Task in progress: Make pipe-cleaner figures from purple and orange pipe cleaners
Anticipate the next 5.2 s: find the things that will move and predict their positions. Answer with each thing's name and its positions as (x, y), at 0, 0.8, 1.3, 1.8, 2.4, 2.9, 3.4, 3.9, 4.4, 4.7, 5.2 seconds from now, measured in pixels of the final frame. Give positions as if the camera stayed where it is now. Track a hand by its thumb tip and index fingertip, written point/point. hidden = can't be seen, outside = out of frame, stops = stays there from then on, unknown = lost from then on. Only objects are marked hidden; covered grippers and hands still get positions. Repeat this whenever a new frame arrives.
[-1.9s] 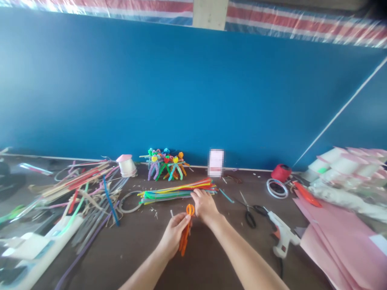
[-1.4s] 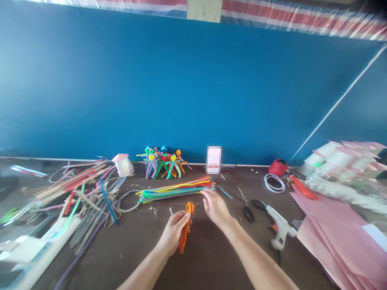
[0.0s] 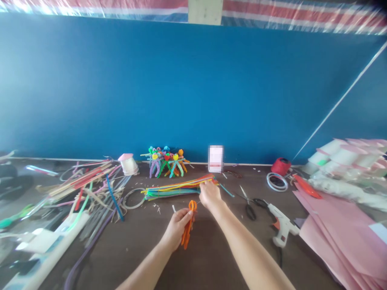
orange pipe-cleaner figure: (189, 222) (188, 202) (186, 194) (183, 194) (152, 204) (185, 216) (192, 222) (192, 225) stops
long blue pipe cleaner: hidden hidden (251, 195) (245, 210) (278, 195) (219, 178) (234, 217) (241, 232) (240, 238) (245, 246) (252, 255)
left hand: (193, 211)/(196, 214) (194, 196)/(194, 196) (192, 190)/(191, 191) (186, 188)/(188, 188) (151, 193)/(150, 196) (189, 206)/(191, 208) (198, 212)/(200, 216) (198, 214)/(199, 218) stops
right hand: (204, 191)/(201, 188) (218, 192)/(215, 194) (282, 210)/(280, 209) (265, 252)/(261, 254) (266, 232)/(265, 230) (215, 209)/(208, 203) (209, 214)/(205, 214) (209, 215)/(206, 217) (208, 216)/(207, 223) (209, 217)/(209, 225) (207, 220)/(206, 225)

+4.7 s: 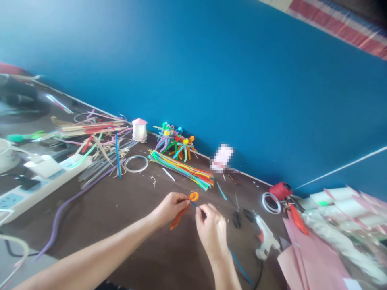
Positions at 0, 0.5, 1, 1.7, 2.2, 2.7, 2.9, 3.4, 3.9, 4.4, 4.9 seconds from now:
orange pipe-cleaner figure: (183, 210) (183, 211) (182, 214) (180, 219) (181, 219) (179, 215) stops
long blue pipe cleaner: (229, 248) (232, 259) (233, 262) (195, 219) (218, 242) (218, 242) (219, 242) (208, 226) (208, 227) (218, 239) (218, 240)
white hot glue gun: (266, 236) (266, 236) (266, 236) (266, 236) (266, 236) (256, 227) (252, 224) (211, 210) (208, 205) (255, 215) (256, 219)
left hand: (192, 201)/(190, 210) (191, 202)/(189, 207) (190, 204)/(189, 209) (192, 214)/(189, 216) (192, 213)/(187, 218) (189, 208)/(186, 210) stops
right hand: (202, 209)/(199, 216) (200, 210)/(197, 214) (199, 212)/(197, 218) (199, 218)/(198, 224) (231, 217)/(228, 215) unknown

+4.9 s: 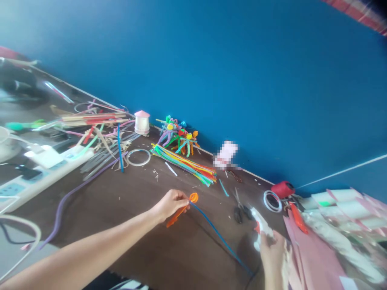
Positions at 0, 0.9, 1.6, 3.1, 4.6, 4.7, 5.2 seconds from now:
orange pipe-cleaner figure: (182, 209) (179, 225) (182, 225) (179, 228) (186, 220) (186, 222) (189, 223)
long blue pipe cleaner: (221, 237) (190, 223) (193, 222) hidden (237, 263) (236, 264) (239, 265)
white hot glue gun: (261, 219) (264, 229) stops
left hand: (191, 201)/(189, 205) (191, 219)/(189, 223) (193, 220)/(192, 223) (191, 217)/(189, 224) (196, 215)/(191, 222) (196, 216)/(190, 223) (198, 220)/(191, 225)

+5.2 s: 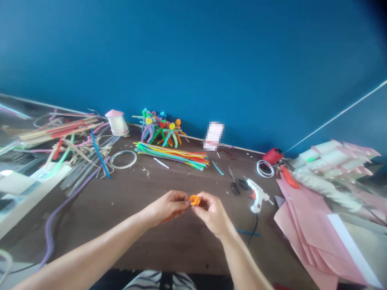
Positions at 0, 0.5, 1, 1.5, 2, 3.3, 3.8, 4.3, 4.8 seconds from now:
orange pipe-cleaner figure: (184, 208) (185, 208) (184, 208) (185, 209) (187, 206) (190, 220) (185, 202) (177, 203) (178, 204)
long blue pipe cleaner: (236, 230) (236, 233) (236, 234) (234, 233) (232, 232) (223, 192) (227, 192) (231, 200) (231, 204)
left hand: (192, 202)/(187, 208) (193, 202)/(188, 210) (193, 201)/(187, 210) (194, 201)/(189, 210) (195, 202)/(192, 208) (183, 222)/(184, 229) (184, 202)/(184, 208) (184, 195)/(182, 200) (183, 196)/(181, 200)
right hand: (192, 206)/(192, 206) (193, 206)/(195, 208) (193, 206)/(193, 207) (193, 205)/(194, 207) (194, 204)/(195, 209) (197, 212)/(194, 217) (192, 199)/(191, 204) (194, 201)/(193, 209) (196, 202)/(192, 207)

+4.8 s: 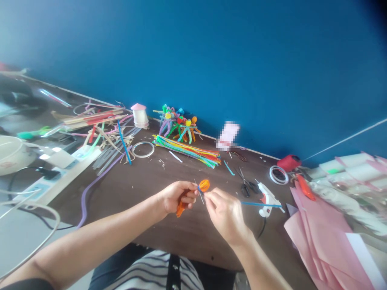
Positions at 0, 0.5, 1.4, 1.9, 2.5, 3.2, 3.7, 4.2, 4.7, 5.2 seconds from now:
orange pipe-cleaner figure: (192, 196) (193, 192) (198, 187) (206, 201) (205, 204) (202, 195) (203, 189) (204, 185) (202, 182) (197, 183)
long blue pipe cleaner: (244, 203) (245, 208) (237, 195) (226, 182) (235, 173) (245, 162) (256, 179) (252, 169) (225, 224) (259, 218)
left hand: (197, 189)/(195, 192) (200, 186)/(197, 189) (202, 186)/(199, 192) (205, 202)/(205, 207) (200, 203)/(198, 203) (199, 194)/(199, 197) (198, 188)/(201, 191) (201, 184)/(203, 187) (201, 182)/(201, 188) (207, 179)/(203, 181)
right hand: (209, 196)/(204, 201) (212, 194)/(206, 198) (217, 195)/(209, 194) (214, 193)/(212, 201) (211, 195)/(210, 196) (208, 197)/(205, 191) (211, 192)/(206, 192) (212, 186)/(208, 187) (208, 186)/(205, 186) (215, 186)/(211, 185)

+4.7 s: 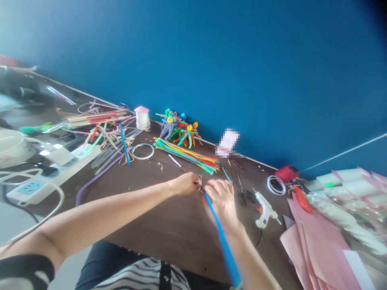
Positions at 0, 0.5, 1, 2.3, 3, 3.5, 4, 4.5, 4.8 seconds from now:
orange pipe-cleaner figure: (200, 188) (195, 188) (197, 190) (199, 196) (199, 190) (200, 190) (199, 189) (194, 194) (196, 195)
long blue pipe cleaner: (220, 232) (255, 228) (242, 204) (233, 197) (211, 242) (206, 241) (208, 241) (224, 242) (244, 222)
left hand: (199, 188)/(198, 194) (205, 185)/(201, 187) (204, 187)/(201, 187) (195, 196)/(198, 200) (199, 188)/(199, 194) (199, 188)/(202, 190) (202, 186)/(204, 188) (204, 184)/(199, 188) (203, 184)/(201, 188)
right hand: (206, 192)/(202, 192) (212, 193)/(209, 192) (212, 192)/(214, 193) (206, 198)/(202, 192) (207, 200)/(198, 193) (206, 202)/(196, 194) (207, 202)/(197, 193) (207, 201)/(201, 191) (210, 200)/(206, 192)

